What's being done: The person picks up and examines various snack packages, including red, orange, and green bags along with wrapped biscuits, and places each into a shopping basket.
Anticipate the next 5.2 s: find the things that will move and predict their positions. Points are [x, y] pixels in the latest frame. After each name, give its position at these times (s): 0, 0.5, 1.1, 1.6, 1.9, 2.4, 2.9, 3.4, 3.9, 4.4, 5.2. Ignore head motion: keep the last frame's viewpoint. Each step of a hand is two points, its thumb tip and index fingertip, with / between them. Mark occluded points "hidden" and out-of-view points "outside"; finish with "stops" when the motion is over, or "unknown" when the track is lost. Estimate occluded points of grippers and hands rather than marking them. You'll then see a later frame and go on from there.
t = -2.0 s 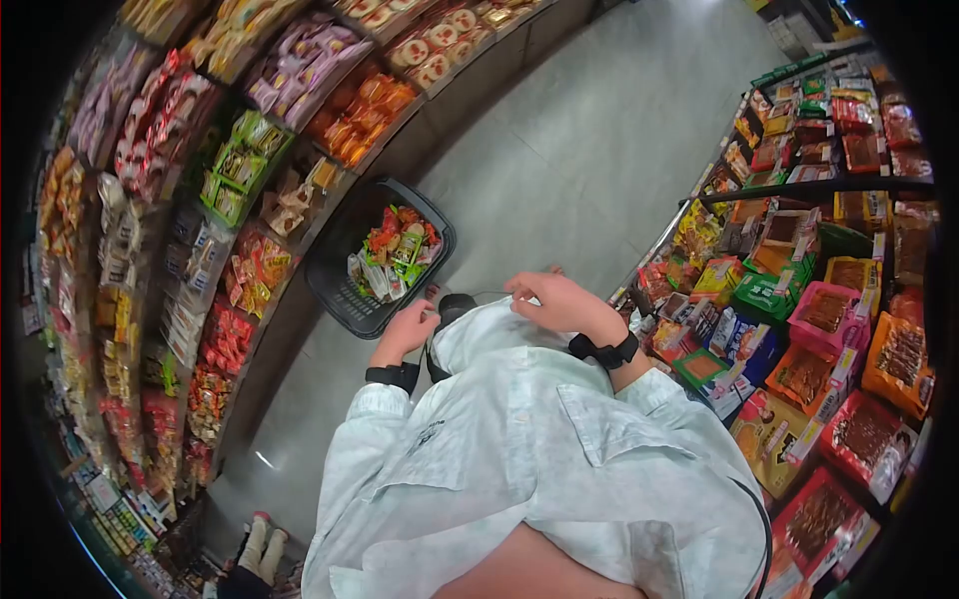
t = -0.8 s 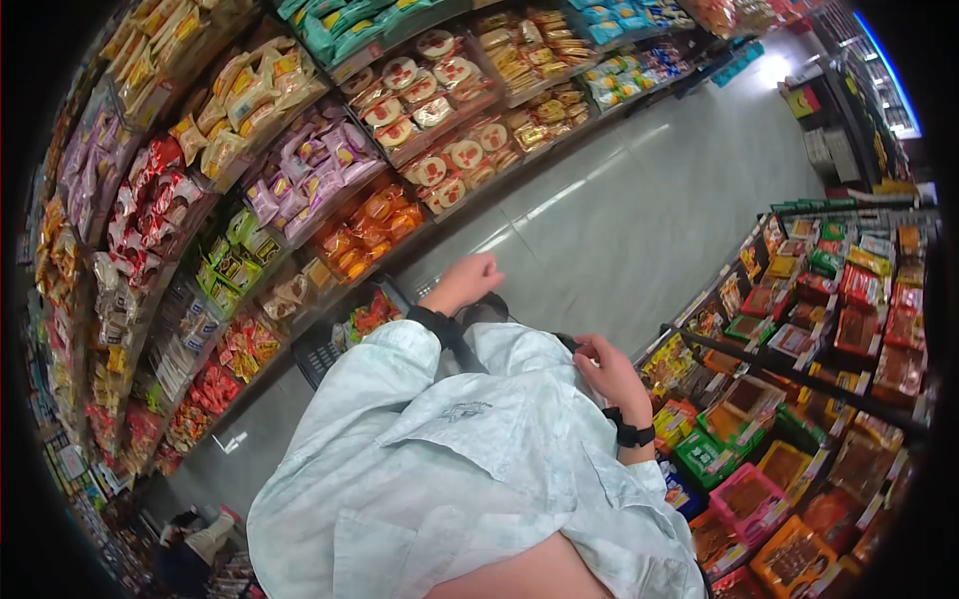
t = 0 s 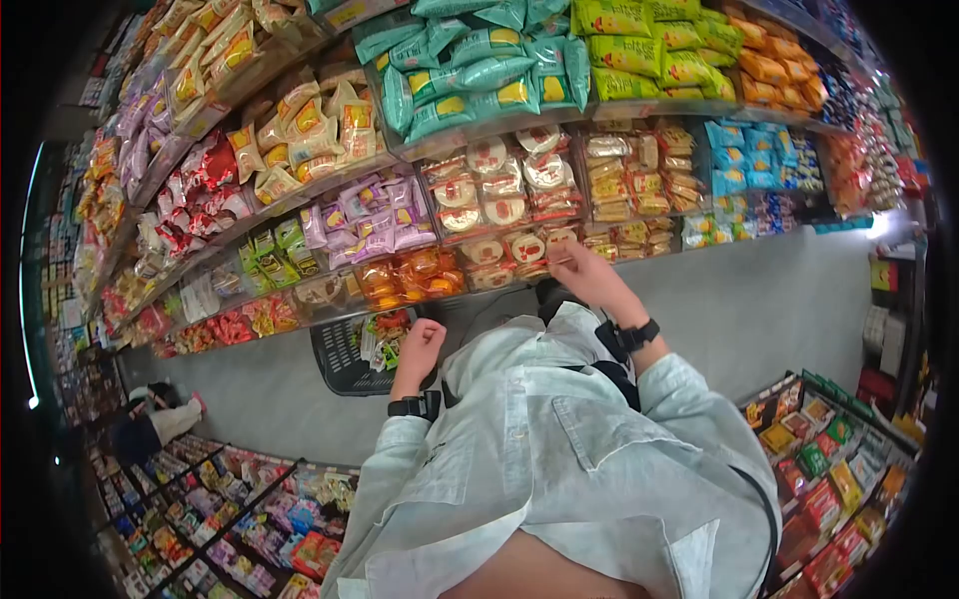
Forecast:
round white rice cracker pack with red print: [545, 171] [540, 159] [596, 248] [512, 312] [458, 402] [491, 437] [502, 507] [386, 478] [298, 419] hidden hidden
left hand: [442, 329]/[438, 329] [483, 314]/[476, 312] [608, 269]/[597, 235] [509, 334]/[508, 302] [441, 411]/[440, 383] [470, 449]/[472, 430] [491, 526]/[477, 515] [387, 511]/[382, 496] [344, 485]/[342, 474] [389, 501]/[389, 489] [524, 520]/[528, 511]
right hand: [551, 269]/[551, 254] [542, 167]/[530, 162] [630, 221]/[621, 224] [529, 307]/[526, 300] [469, 417]/[471, 402] [504, 476]/[501, 453] [522, 516]/[518, 502] [397, 511]/[397, 481] [365, 504]/[364, 488] [430, 515]/[432, 499] [544, 520]/[538, 518]

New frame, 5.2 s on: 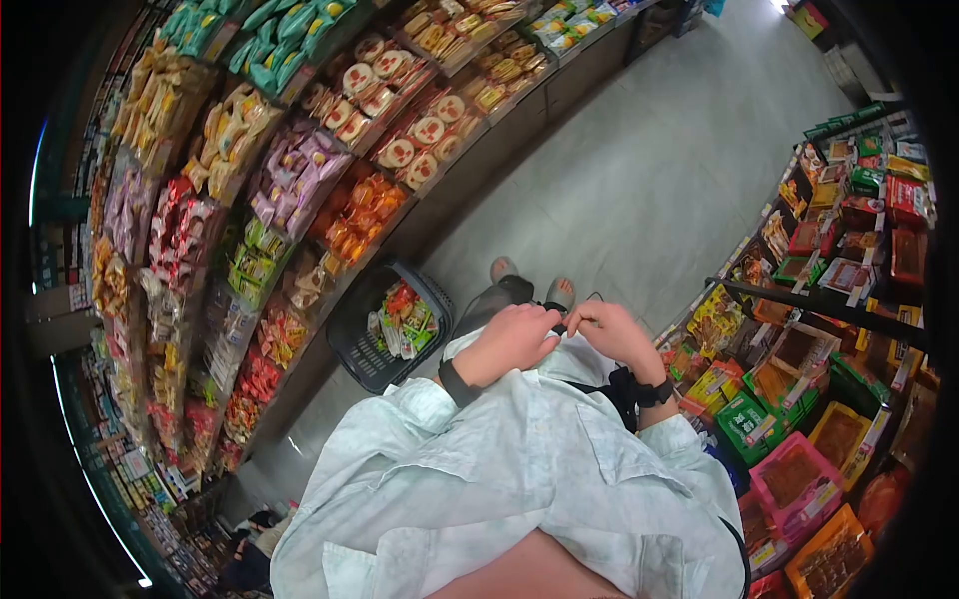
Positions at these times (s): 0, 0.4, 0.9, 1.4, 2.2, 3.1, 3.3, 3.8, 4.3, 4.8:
yellow wrapped biscuit pack: hidden hidden [448, 48] [448, 48] [441, 33] [436, 80] [443, 81] [503, 155] [520, 272] [349, 376]
left hand: [555, 341]/[553, 327] [559, 265]/[556, 259] [427, 140]/[429, 144] [411, 90]/[413, 93] [445, 42]/[439, 45] [429, 80]/[424, 71] [419, 85]/[418, 84] [478, 161]/[466, 169] [499, 285]/[487, 293] [357, 405]/[354, 396]
right hand: [579, 324]/[571, 328] [569, 265]/[568, 262] [500, 118]/[500, 120] [480, 43]/[480, 45] [455, 19]/[447, 22] [449, 54]/[453, 56] [457, 60]/[461, 63] [525, 128]/[528, 133] [525, 241]/[529, 246] [389, 366]/[379, 344]

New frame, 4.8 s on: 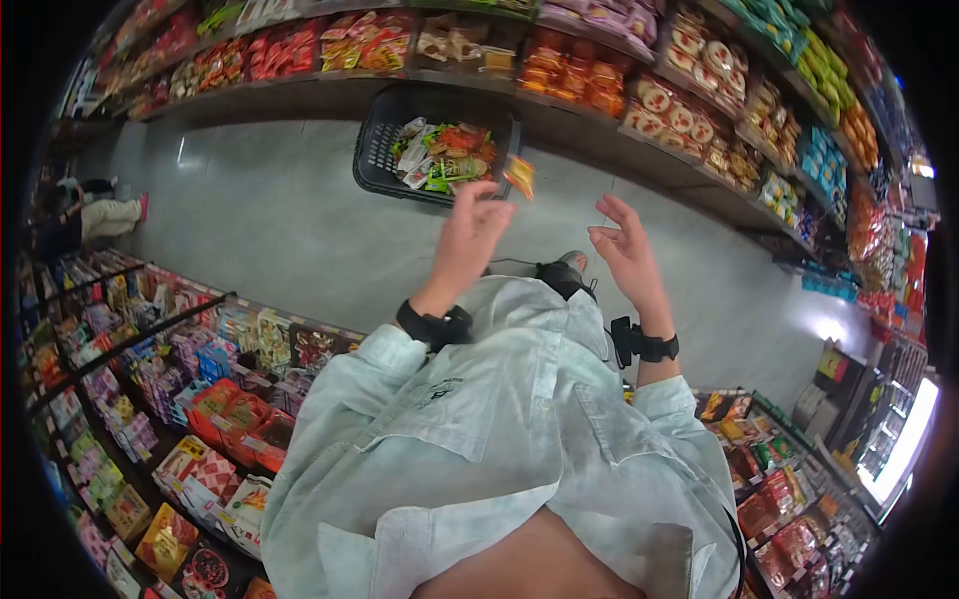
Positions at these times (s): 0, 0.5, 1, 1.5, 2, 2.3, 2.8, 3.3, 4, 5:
golden wrapped biscuit pack with red end: hidden hidden hidden hidden hidden hidden hidden [794, 144] [802, 150] [785, 246]
left hand: [502, 209]/[496, 196] [451, 241]/[452, 240] [534, 206]/[533, 206] [725, 274]/[720, 269] [740, 205]/[735, 201] [752, 162]/[748, 157] [763, 133]/[756, 129] [774, 127]/[766, 120] [803, 160]/[803, 135] [781, 248]/[779, 235]
right hand: [597, 231]/[601, 203] [554, 260]/[550, 242] [641, 263]/[636, 245] [723, 287]/[720, 277] [765, 251]/[760, 245] [785, 218]/[780, 215] [803, 167]/[798, 161] [791, 146]/[783, 137] [808, 163]/[812, 170] [791, 257]/[791, 253]

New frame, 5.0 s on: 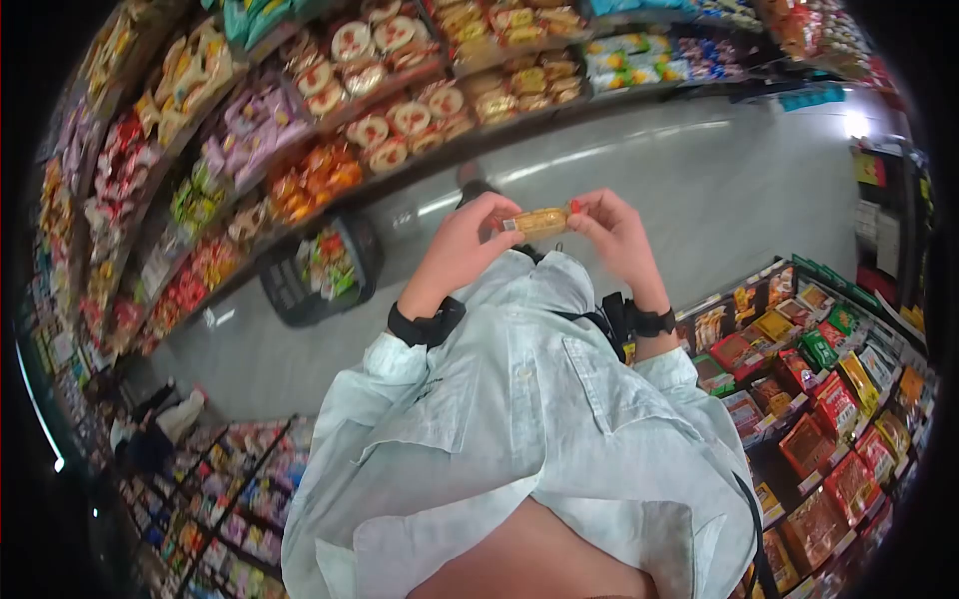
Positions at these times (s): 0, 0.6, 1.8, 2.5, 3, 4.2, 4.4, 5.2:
golden wrapped biscuit pack with red end: [539, 222] [473, 302] [276, 381] hidden hidden hidden hidden hidden
left hand: [517, 242]/[513, 218] [465, 324]/[454, 304] [273, 392]/[283, 387] [255, 362]/[254, 354] [321, 400]/[319, 390] [487, 303]/[483, 286] [487, 260]/[482, 245] [448, 6]/outside
right hand: [571, 220]/[572, 211] [504, 287]/[501, 279] [265, 368]/[268, 363] [247, 320]/[249, 312] [311, 370]/[314, 356] [568, 296]/[567, 276] [583, 272]/[581, 253] [626, 98]/[623, 88]

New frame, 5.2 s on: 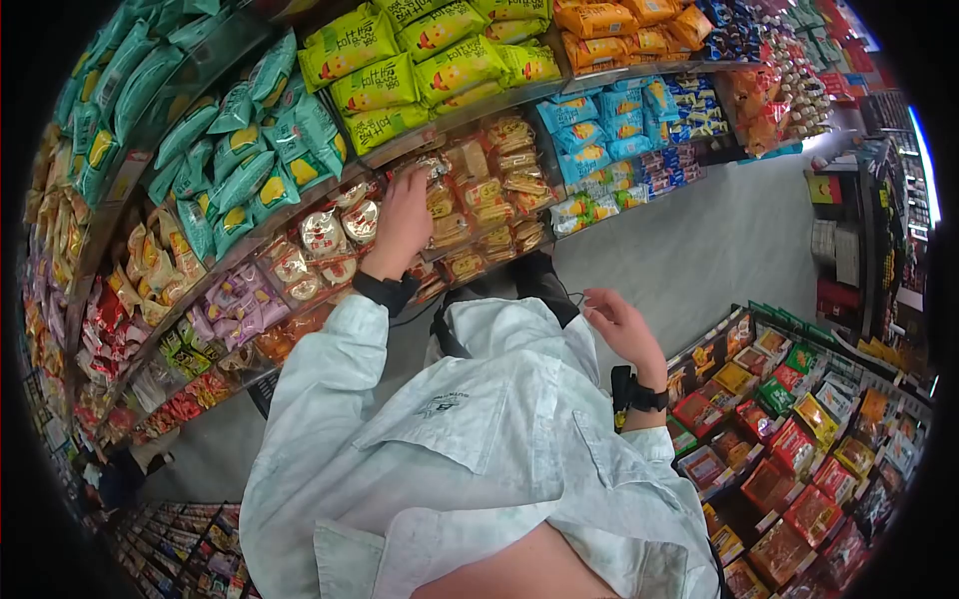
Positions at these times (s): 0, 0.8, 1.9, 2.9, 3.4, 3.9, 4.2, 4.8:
tan biscuit in clear wrapper: [423, 169] [513, 248] [537, 388] [403, 517] [336, 515] [246, 483] hidden hidden
left hand: [417, 202]/[427, 167] [519, 270]/[505, 226] [525, 403]/[539, 369] [406, 522]/[399, 505] [345, 522]/[332, 505] [266, 493]/[253, 485] [279, 484]/[270, 471] [320, 504]/[316, 493]
right hand: [589, 313]/[587, 295] [530, 241]/[521, 218] [556, 388]/[561, 366] [416, 513]/[409, 494] [348, 511]/[342, 498] [265, 469]/[255, 455] [265, 462]/[260, 450] [336, 506]/[334, 491]

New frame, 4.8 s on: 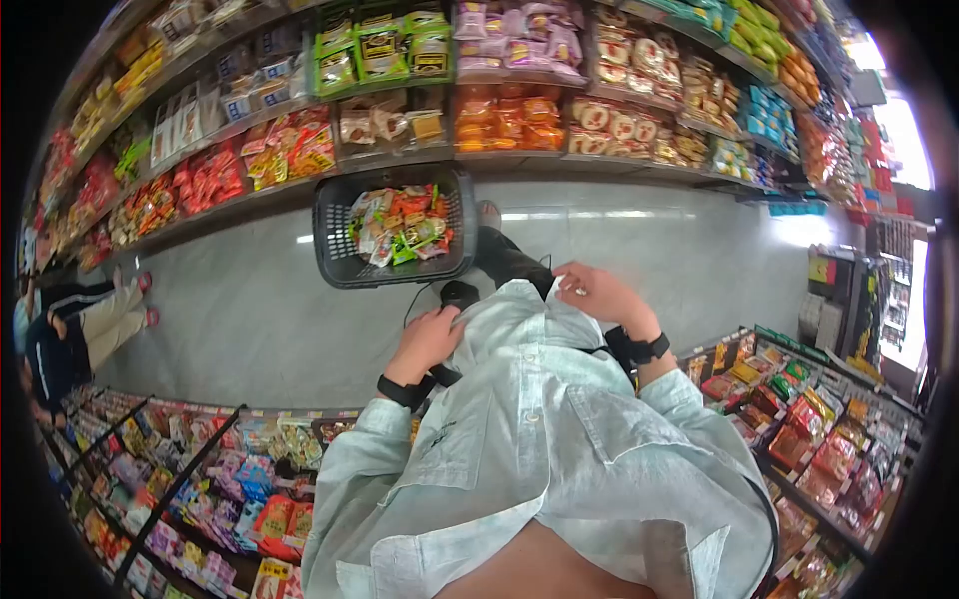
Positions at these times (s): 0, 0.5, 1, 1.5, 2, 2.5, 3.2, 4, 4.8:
round white rice cracker pack with red edge: [616, 52] [616, 52] [616, 52] [616, 52] [616, 52] [639, 54] [756, 238] [722, 281] [690, 180]
left hand: [464, 328]/[455, 313] [507, 309]/[499, 289] [650, 310]/[643, 293] [670, 193]/[662, 182] [635, 69]/[624, 50] [653, 64]/[649, 60] [751, 254]/[747, 246] [718, 297]/[698, 297] [689, 201]/[665, 203]
right hand: [560, 296]/[558, 276] [599, 331]/[596, 314] [700, 322]/[697, 310] [709, 308]/[706, 299] [743, 222]/[740, 218] [752, 189]/[748, 184] [750, 253]/[744, 243] [719, 298]/[711, 284] [705, 199]/[701, 196]

